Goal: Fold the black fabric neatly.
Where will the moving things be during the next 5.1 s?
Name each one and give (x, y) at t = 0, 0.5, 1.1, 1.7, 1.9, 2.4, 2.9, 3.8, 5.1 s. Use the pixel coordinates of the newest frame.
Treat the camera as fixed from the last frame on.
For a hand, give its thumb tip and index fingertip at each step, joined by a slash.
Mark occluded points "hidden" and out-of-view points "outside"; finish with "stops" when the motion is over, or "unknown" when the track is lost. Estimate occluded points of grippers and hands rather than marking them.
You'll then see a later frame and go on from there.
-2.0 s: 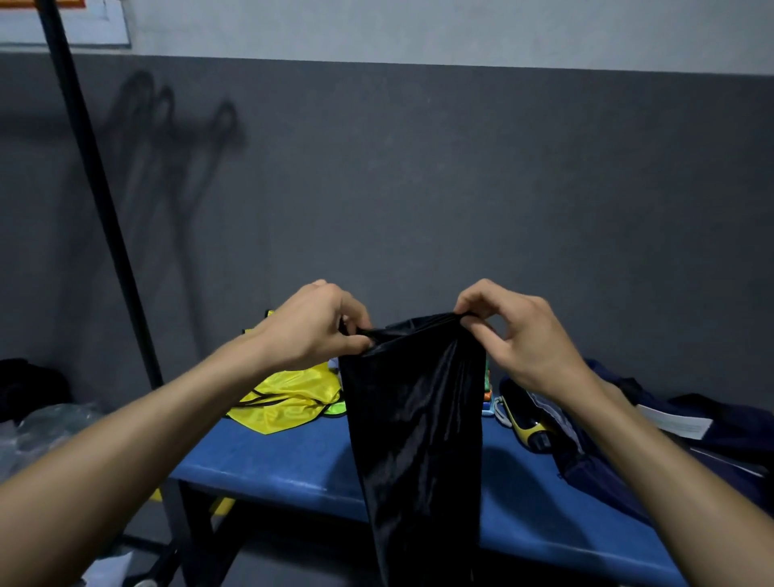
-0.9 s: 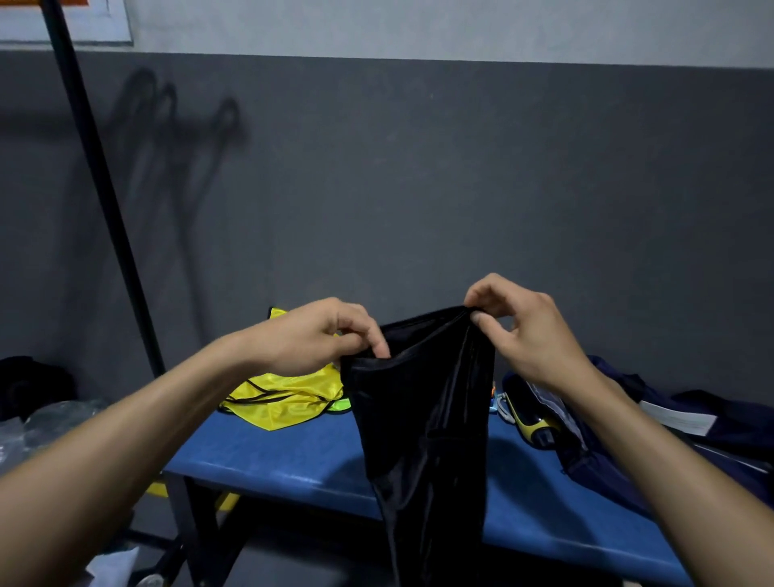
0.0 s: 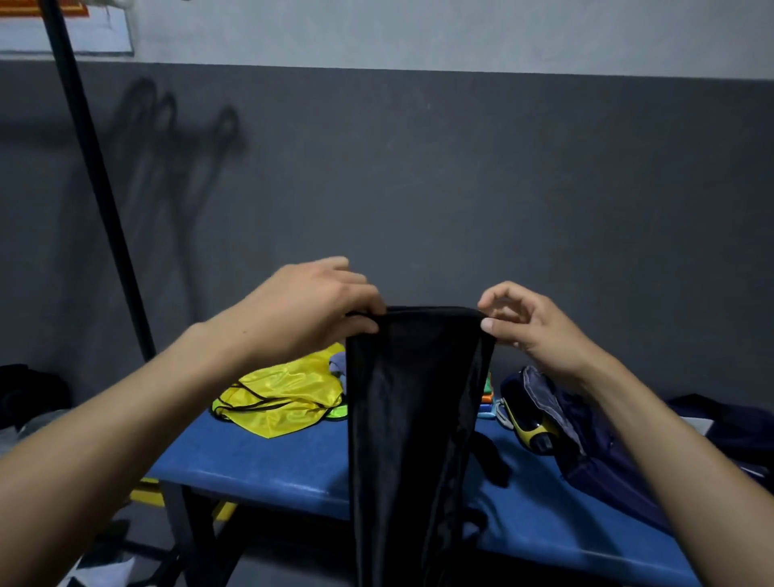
black satin fabric with straps: (414, 442) (444, 435) (431, 428) (465, 431) (433, 424) (452, 409) (673, 366) (367, 481) (379, 468)
left hand: (382, 322)/(379, 317) (375, 333)/(369, 341) (371, 328)/(380, 327) (394, 338)/(373, 340) (393, 279)/(367, 278) (439, 260)/(408, 249) (627, 171)/(606, 207) (243, 417)/(237, 408) (505, 503)/(498, 484)
right hand: (481, 326)/(483, 311) (483, 306)/(481, 296) (489, 295)/(490, 284) (495, 295)/(498, 283) (498, 300)/(497, 286) (535, 272)/(524, 251) (704, 114)/(685, 109) (289, 391)/(283, 382) (561, 487)/(572, 505)

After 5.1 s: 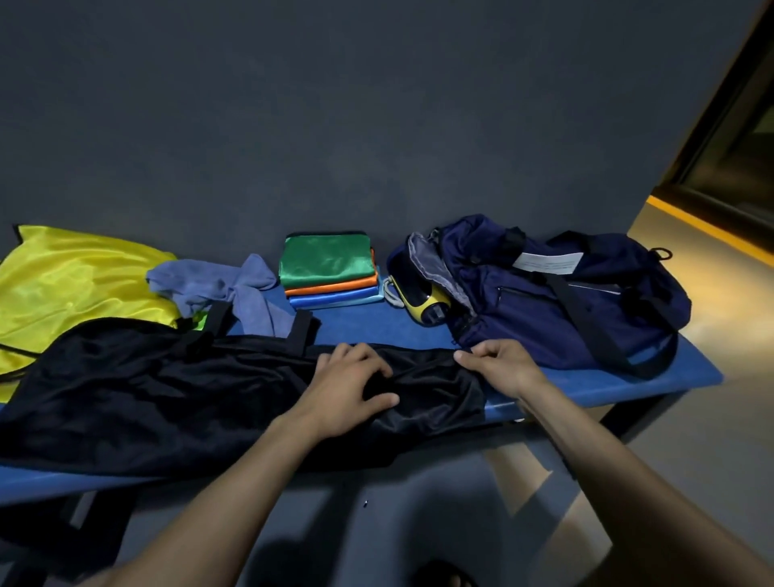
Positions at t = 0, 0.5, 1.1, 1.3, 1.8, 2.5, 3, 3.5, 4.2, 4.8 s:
black satin fabric with straps: (242, 399) (260, 397) (254, 400) (247, 396) (261, 409) (249, 396) (250, 396) (248, 384) (257, 386) (267, 392)
left hand: (397, 392)/(390, 372) (407, 335)/(395, 345) (389, 337)/(383, 341) (378, 344)/(382, 334) (311, 331)/(297, 336) (240, 322)/(223, 304) (196, 301)/(213, 315) (355, 385)/(363, 362) (357, 371)/(360, 346) (261, 348)/(254, 324)
right hand: (453, 356)/(465, 369) (469, 339)/(478, 364) (461, 337)/(489, 345) (460, 349)/(482, 362) (468, 333)/(474, 325) (455, 336)/(464, 328) (459, 332)/(457, 323) (479, 330)/(475, 325) (467, 351)/(496, 368) (479, 334)/(478, 348)

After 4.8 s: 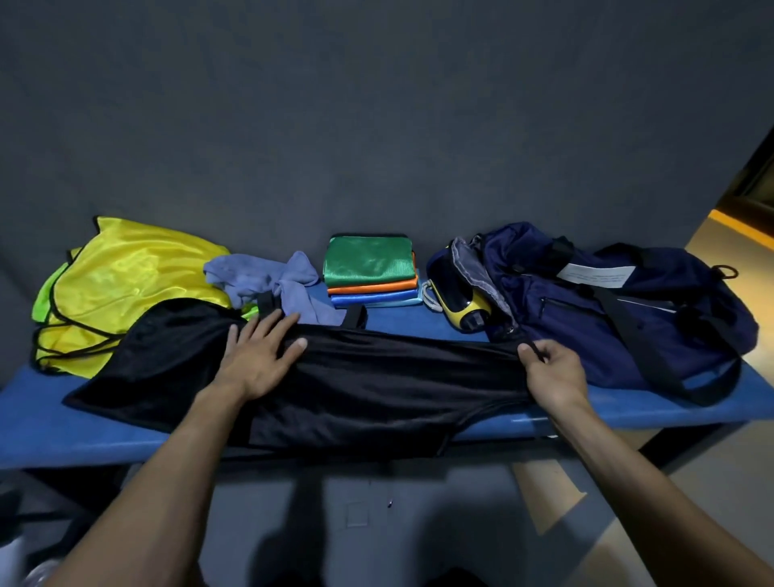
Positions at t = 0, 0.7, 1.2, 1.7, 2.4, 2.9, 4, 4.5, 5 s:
black satin fabric with straps: (308, 385) (345, 380) (295, 399) (290, 398) (291, 388) (312, 384) (305, 412) (297, 422) (317, 409)
left hand: (305, 343)/(298, 319) (432, 399)/(441, 366) (263, 326)/(272, 323) (223, 334)/(213, 331) (216, 320)/(203, 334) (276, 319)/(274, 311) (251, 350)/(248, 339) (229, 340)/(215, 357) (231, 345)/(223, 336)
right hand: (521, 344)/(519, 359) (575, 298)/(573, 308) (298, 270)/(303, 275) (279, 323)/(285, 328) (346, 281)/(354, 288) (418, 264)/(428, 272) (262, 308)/(267, 306) (240, 344)/(235, 335) (351, 350)/(358, 346)

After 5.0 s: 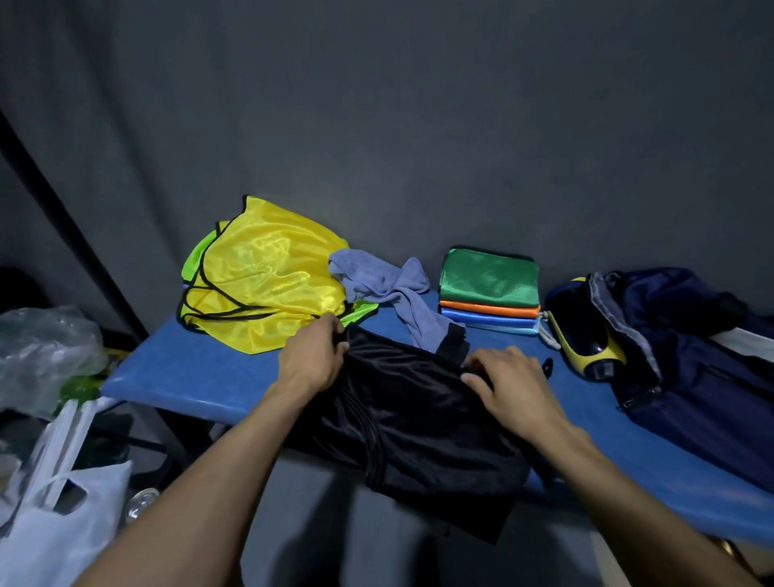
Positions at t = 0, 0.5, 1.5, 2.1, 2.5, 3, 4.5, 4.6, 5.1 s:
black satin fabric with straps: (417, 424) (425, 430) (448, 417) (440, 403) (442, 396) (437, 411) (401, 378) (397, 383) (383, 379)
left hand: (344, 338)/(338, 327) (408, 370)/(409, 345) (382, 314)/(388, 293) (448, 371)/(440, 338) (461, 416)/(451, 361) (429, 398)/(420, 348) (372, 309)/(368, 337) (366, 326)/(371, 334) (350, 330)/(355, 308)
right hand: (464, 371)/(469, 368) (469, 371)/(487, 363) (520, 364)/(539, 365) (512, 344)/(530, 353) (489, 391)/(517, 348) (503, 387)/(521, 401) (347, 360)/(361, 318) (344, 368)/(364, 319) (400, 474)/(373, 419)

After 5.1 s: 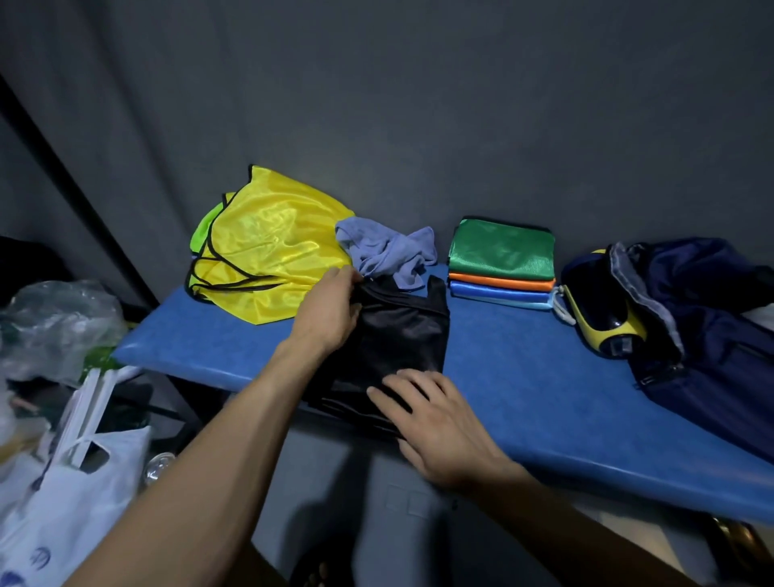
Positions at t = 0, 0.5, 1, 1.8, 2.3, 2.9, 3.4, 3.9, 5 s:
black satin fabric with straps: (387, 351) (398, 336) (470, 341) (439, 345) (444, 347) (450, 348) (453, 350) (457, 361) (460, 354)
left hand: (355, 302)/(360, 279) (387, 405)/(387, 352) (427, 233)/(434, 256) (398, 275)/(401, 298) (403, 280)/(403, 299) (428, 313)/(420, 299) (419, 322)/(401, 287) (477, 371)/(469, 321) (482, 402)/(490, 399)
right hand: (403, 444)/(376, 389) (416, 360)/(401, 352) (532, 238)/(521, 266) (478, 403)/(489, 371) (489, 397)/(510, 387) (503, 403)/(511, 390) (511, 409)/(517, 400) (477, 332)/(475, 308) (508, 451)/(492, 436)

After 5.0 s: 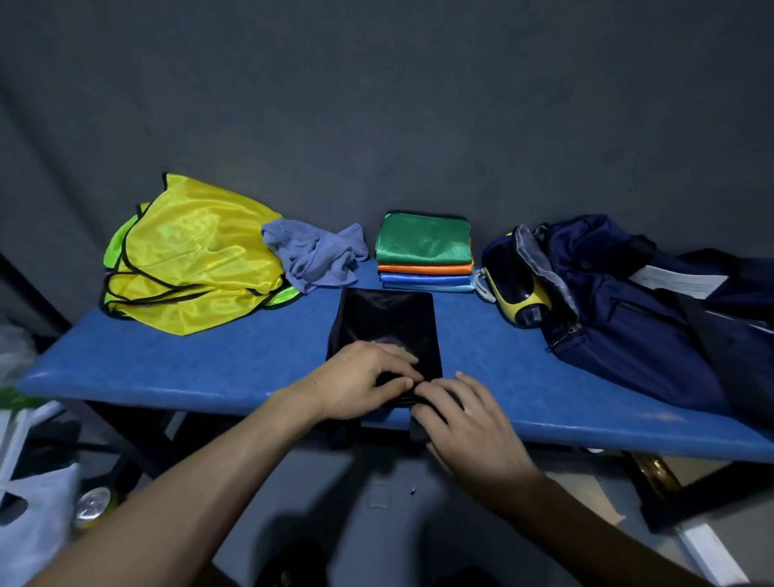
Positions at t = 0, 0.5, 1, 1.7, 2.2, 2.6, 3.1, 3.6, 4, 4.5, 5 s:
left hand: (409, 380)/(419, 377) (406, 383)/(416, 383) (406, 386)/(401, 397) (325, 369)/(302, 372) (366, 452)/(322, 415) (344, 446)/(323, 423) (339, 424)/(345, 418) (350, 358)/(353, 361) (358, 355)/(349, 362) (347, 371)/(342, 366) (343, 333)/(323, 370)
right hand: (435, 421)/(421, 410) (439, 418)/(427, 413) (414, 371)/(429, 362) (407, 396)/(425, 387) (390, 409)/(367, 360) (379, 408)/(362, 353) (380, 406)/(363, 354) (378, 406)/(365, 352) (402, 420)/(409, 377) (411, 394)/(408, 372) (421, 334)/(420, 356)

